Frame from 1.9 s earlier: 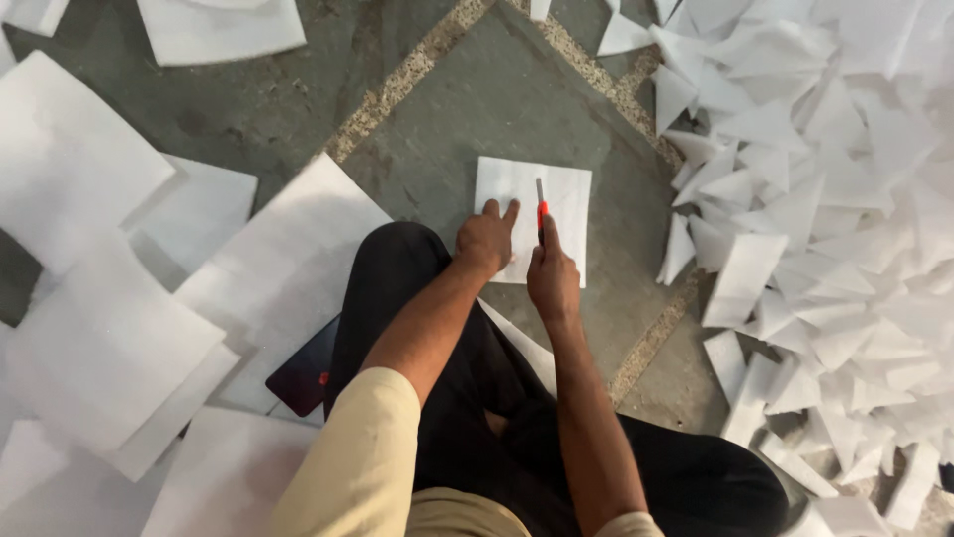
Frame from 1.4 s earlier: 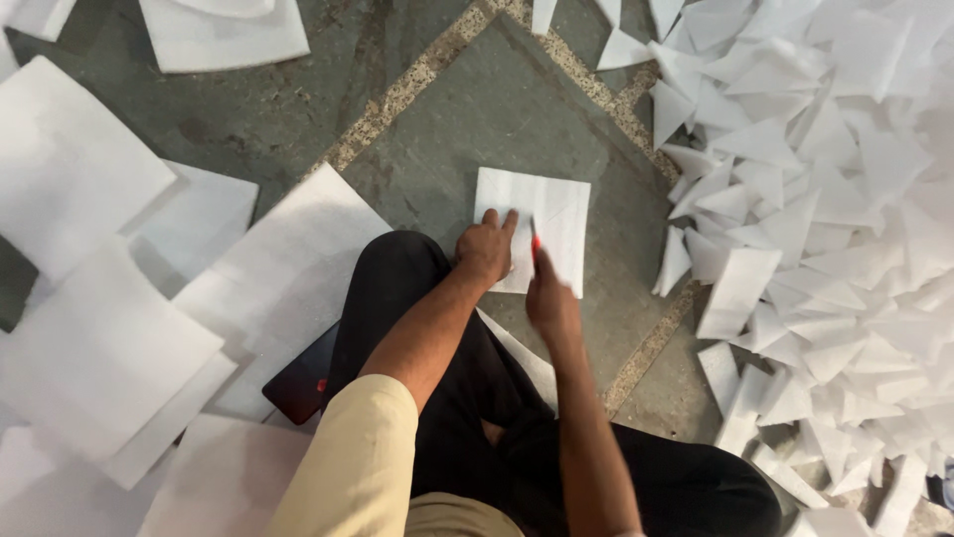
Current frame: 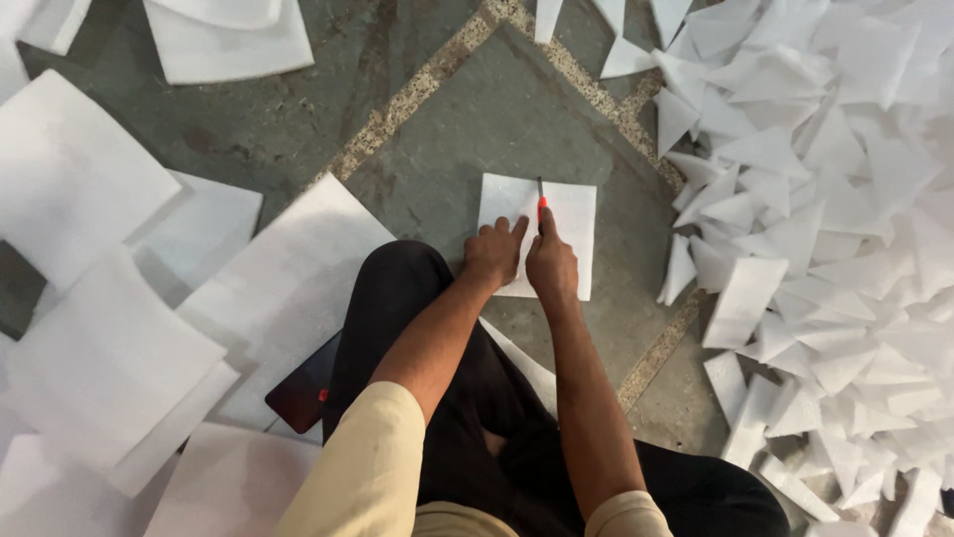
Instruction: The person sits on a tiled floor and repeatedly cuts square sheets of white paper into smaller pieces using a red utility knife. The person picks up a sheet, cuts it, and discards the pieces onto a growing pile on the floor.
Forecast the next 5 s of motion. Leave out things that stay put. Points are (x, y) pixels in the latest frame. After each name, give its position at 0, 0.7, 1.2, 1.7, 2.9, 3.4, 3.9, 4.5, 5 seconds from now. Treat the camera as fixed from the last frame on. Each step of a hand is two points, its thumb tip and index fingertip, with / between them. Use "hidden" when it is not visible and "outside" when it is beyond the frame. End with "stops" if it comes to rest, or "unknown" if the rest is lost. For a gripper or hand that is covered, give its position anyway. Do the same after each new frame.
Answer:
red utility knife: (541, 209) (565, 328) (603, 295) (567, 295) (568, 316) (594, 332) (597, 324) (600, 316) (597, 310)
white square sheet: (538, 237) (535, 247) (546, 260) (536, 277) (538, 308) (543, 372) hidden hidden hidden
white square sheet: (112, 358) (112, 358) (112, 358) (112, 358) (112, 358) (112, 358) (112, 358) (112, 358) (200, 255)
curved white square sheet: (72, 175) (72, 175) (72, 175) (72, 175) (72, 175) (72, 175) (72, 175) (72, 175) (51, 108)
left hand: (510, 258)/(523, 216) (518, 266)/(512, 229) (513, 236)/(503, 195) (556, 285)/(554, 250) (527, 317)/(521, 277) (548, 397)/(561, 317) (936, 450)/outside (99, 250)/outside (172, 234)/(95, 239)
right hand: (538, 237)/(546, 207) (555, 365)/(568, 347) (579, 308)/(582, 305) (555, 298)/(550, 285) (549, 335)/(568, 328) (586, 332)/(578, 335) (614, 334)/(600, 327) (588, 310)/(570, 311) (583, 307)/(568, 310)

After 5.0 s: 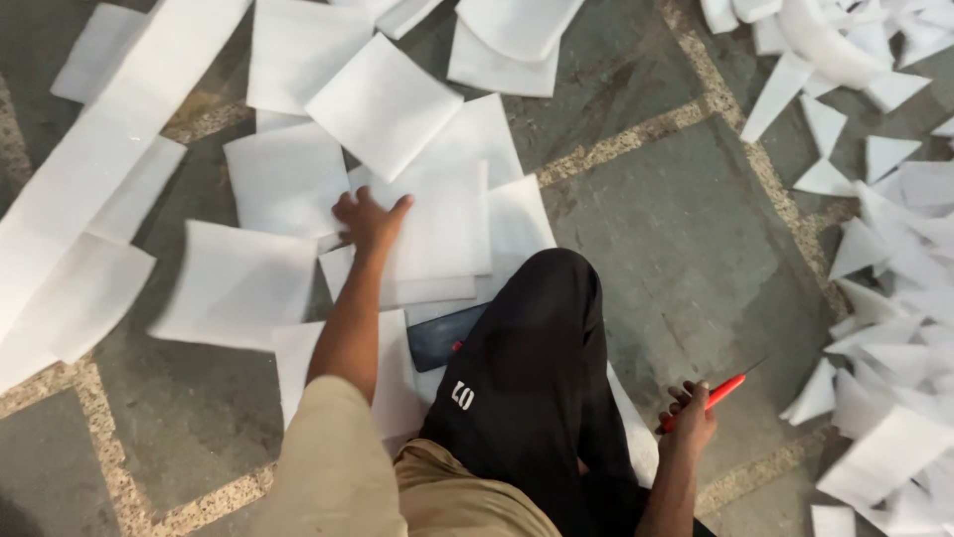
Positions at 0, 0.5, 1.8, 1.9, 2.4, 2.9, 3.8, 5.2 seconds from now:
red utility knife: (718, 394) (717, 401) (885, 503) (871, 480) (685, 345) (691, 247) (641, 402) (682, 299)
white square sheet: (422, 221) (525, 187) (714, 358) (702, 311) (669, 286) (666, 286) (667, 293) (675, 295)
curved white square sheet: (385, 107) (466, 108) stops
left hand: (408, 204)/(361, 192) (507, 163)/(483, 126) (670, 300)/(663, 301) (653, 284)/(629, 270) (631, 309)/(658, 257) (632, 312)/(661, 256) (634, 325)/(656, 271) (641, 322)/(669, 266)
right hand: (705, 385)/(687, 385) (702, 394)/(689, 393) (832, 464)/(833, 465) (814, 453)/(829, 452) (668, 368)/(699, 349) (679, 275)/(697, 249) (638, 432)/(652, 397) (678, 319)/(687, 293)

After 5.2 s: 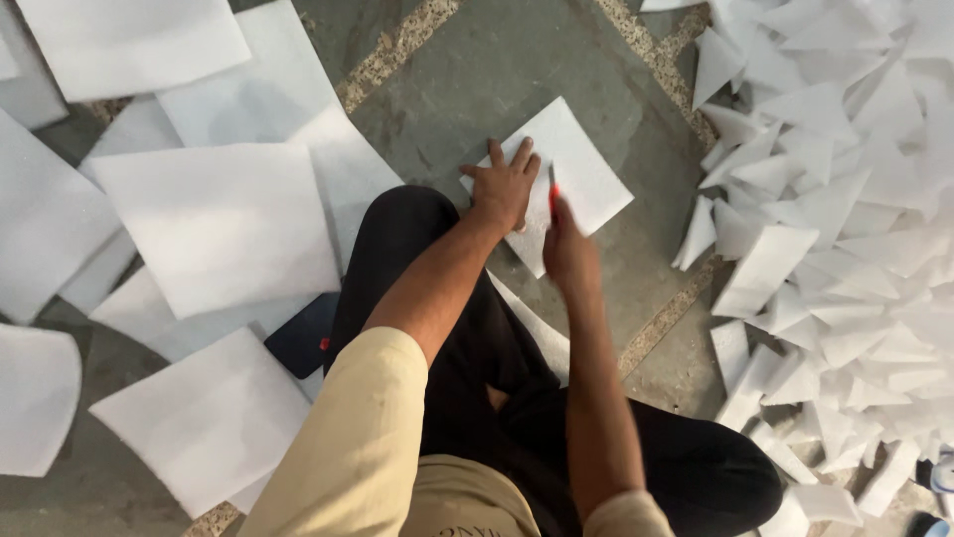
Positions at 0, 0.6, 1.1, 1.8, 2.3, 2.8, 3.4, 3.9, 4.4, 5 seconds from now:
red utility knife: (553, 197) (552, 255) (565, 163) (533, 312) (559, 190) (564, 166) (608, 271) (620, 272) (608, 267) (560, 293)
white square sheet: (547, 186) (557, 186) (555, 191) (549, 181) (551, 180) (554, 181) (571, 212) (558, 245) (572, 246) (549, 239)
left hand: (517, 227)/(535, 151) (526, 231)/(528, 169) (518, 229)/(531, 161) (522, 204)/(519, 184) (529, 222)/(541, 152) (527, 215)/(542, 156) (528, 220)/(551, 185) (542, 227)/(537, 189) (573, 243)/(577, 216) (543, 226)/(540, 199)
right hand: (553, 223)/(558, 187) (548, 291)/(564, 257) (559, 195)/(570, 160) (529, 347)/(542, 308) (553, 223)/(570, 187) (558, 199)/(567, 166) (593, 293)/(601, 284) (599, 274)/(594, 268) (581, 271)/(586, 258) (541, 301)/(562, 287)

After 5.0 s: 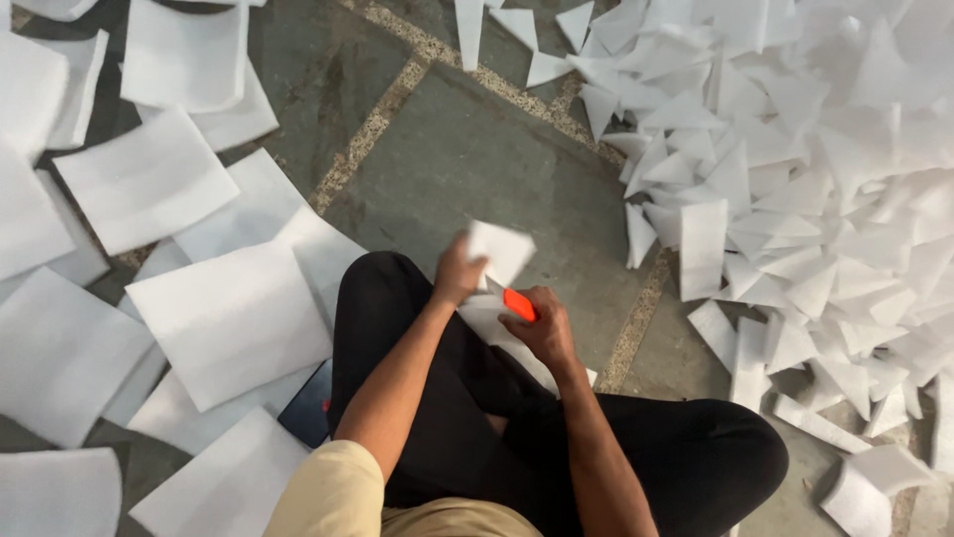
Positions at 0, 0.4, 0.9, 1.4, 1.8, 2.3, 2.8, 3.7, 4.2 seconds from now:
red utility knife: (519, 304) (531, 300) (605, 285) (589, 281) (580, 280) (570, 278) (592, 275) (628, 277) (509, 253)
white square sheet: (496, 265) (511, 310) (469, 264) (532, 339) hidden hidden hidden hidden hidden
white square sheet: (231, 322) (231, 322) (231, 322) (231, 322) (231, 322) (231, 322) (462, 206) (483, 229) (487, 222)
left hand: (490, 258)/(482, 240) (500, 336)/(504, 300) (474, 262)/(468, 243) (537, 361)/(560, 281) (723, 248)/(793, 212) (209, 289)/(123, 295) (412, 178)/(404, 158) (466, 228)/(416, 210) (468, 253)/(471, 210)
right hand: (505, 316)/(518, 298) (507, 332)/(517, 297) (567, 293)/(581, 301) (580, 290)/(568, 288) (593, 268)/(582, 278) (545, 283)/(549, 278) (583, 274)/(578, 266) (599, 289)/(613, 274) (510, 281)/(520, 248)

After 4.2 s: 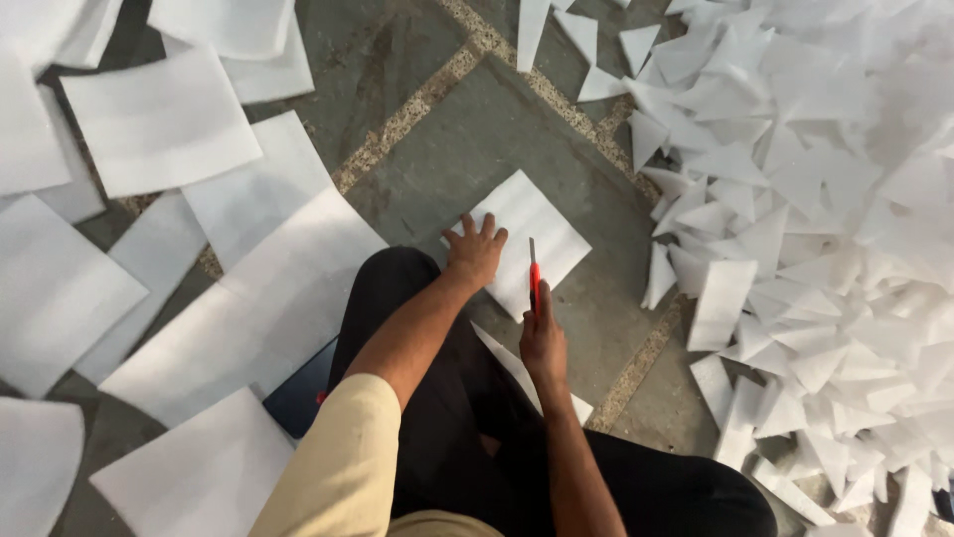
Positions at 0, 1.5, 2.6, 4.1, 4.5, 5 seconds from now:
red utility knife: (534, 283) (532, 337) (526, 289) (525, 377) (525, 340) (531, 224)
right hand: (529, 312)/(547, 281) (532, 372)/(543, 337) (528, 316)/(532, 291) (528, 405)/(533, 366) (526, 375)/(537, 342) (527, 254)/(535, 222)

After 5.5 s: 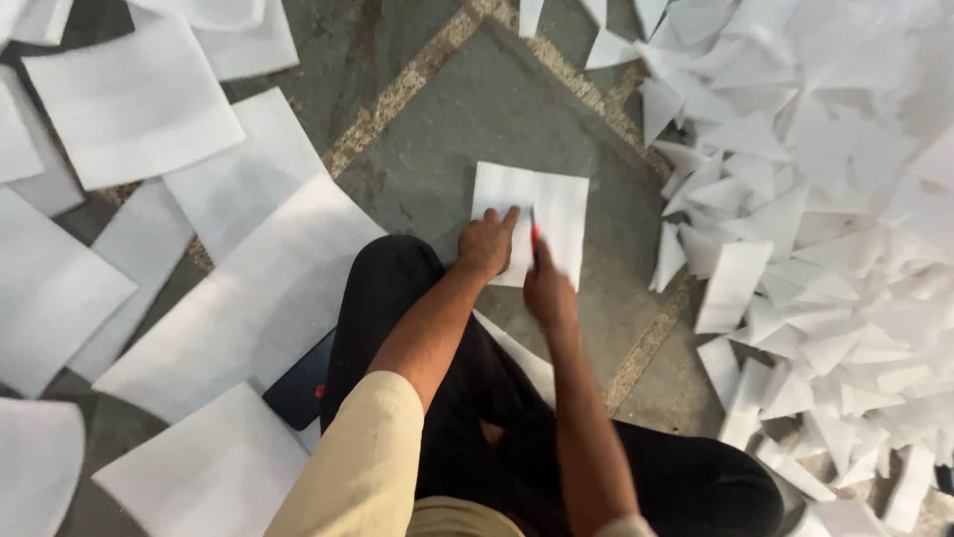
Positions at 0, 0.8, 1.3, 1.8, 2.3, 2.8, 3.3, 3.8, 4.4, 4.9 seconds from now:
red utility knife: (535, 239) (612, 291) (578, 282) (580, 288) (589, 325) (558, 322) (600, 318) (593, 343) (610, 317) (604, 317)
white square sheet: (529, 227) (558, 262) (551, 259) (538, 280) (548, 338) (540, 328) (545, 345) hidden hidden hidden
white square sheet: (246, 169) (246, 169) (246, 169) (246, 169) (246, 169) (246, 169) (246, 169) (246, 169) (246, 169) (238, 134)
curved white square sheet: (134, 101) (134, 101) (134, 101) (134, 101) (134, 101) (134, 101) (134, 101) (134, 101) (134, 101) (108, 54)
left hand: (500, 247)/(514, 204) (518, 252)/(512, 208) (555, 274)/(540, 233) (533, 255)/(531, 230) (536, 350)/(552, 309) (525, 349)/(532, 310) (543, 351)/(549, 297) (793, 386)/(858, 316) (278, 158)/(175, 126) (205, 132)/(157, 132)
right hand: (534, 270)/(540, 233) (591, 305)/(595, 303) (563, 294)/(561, 278) (541, 305)/(545, 297) (553, 347)/(594, 312) (533, 354)/(556, 328) (578, 325)/(583, 331) (631, 320)/(614, 315) (606, 312)/(583, 311) (587, 314)/(577, 316)

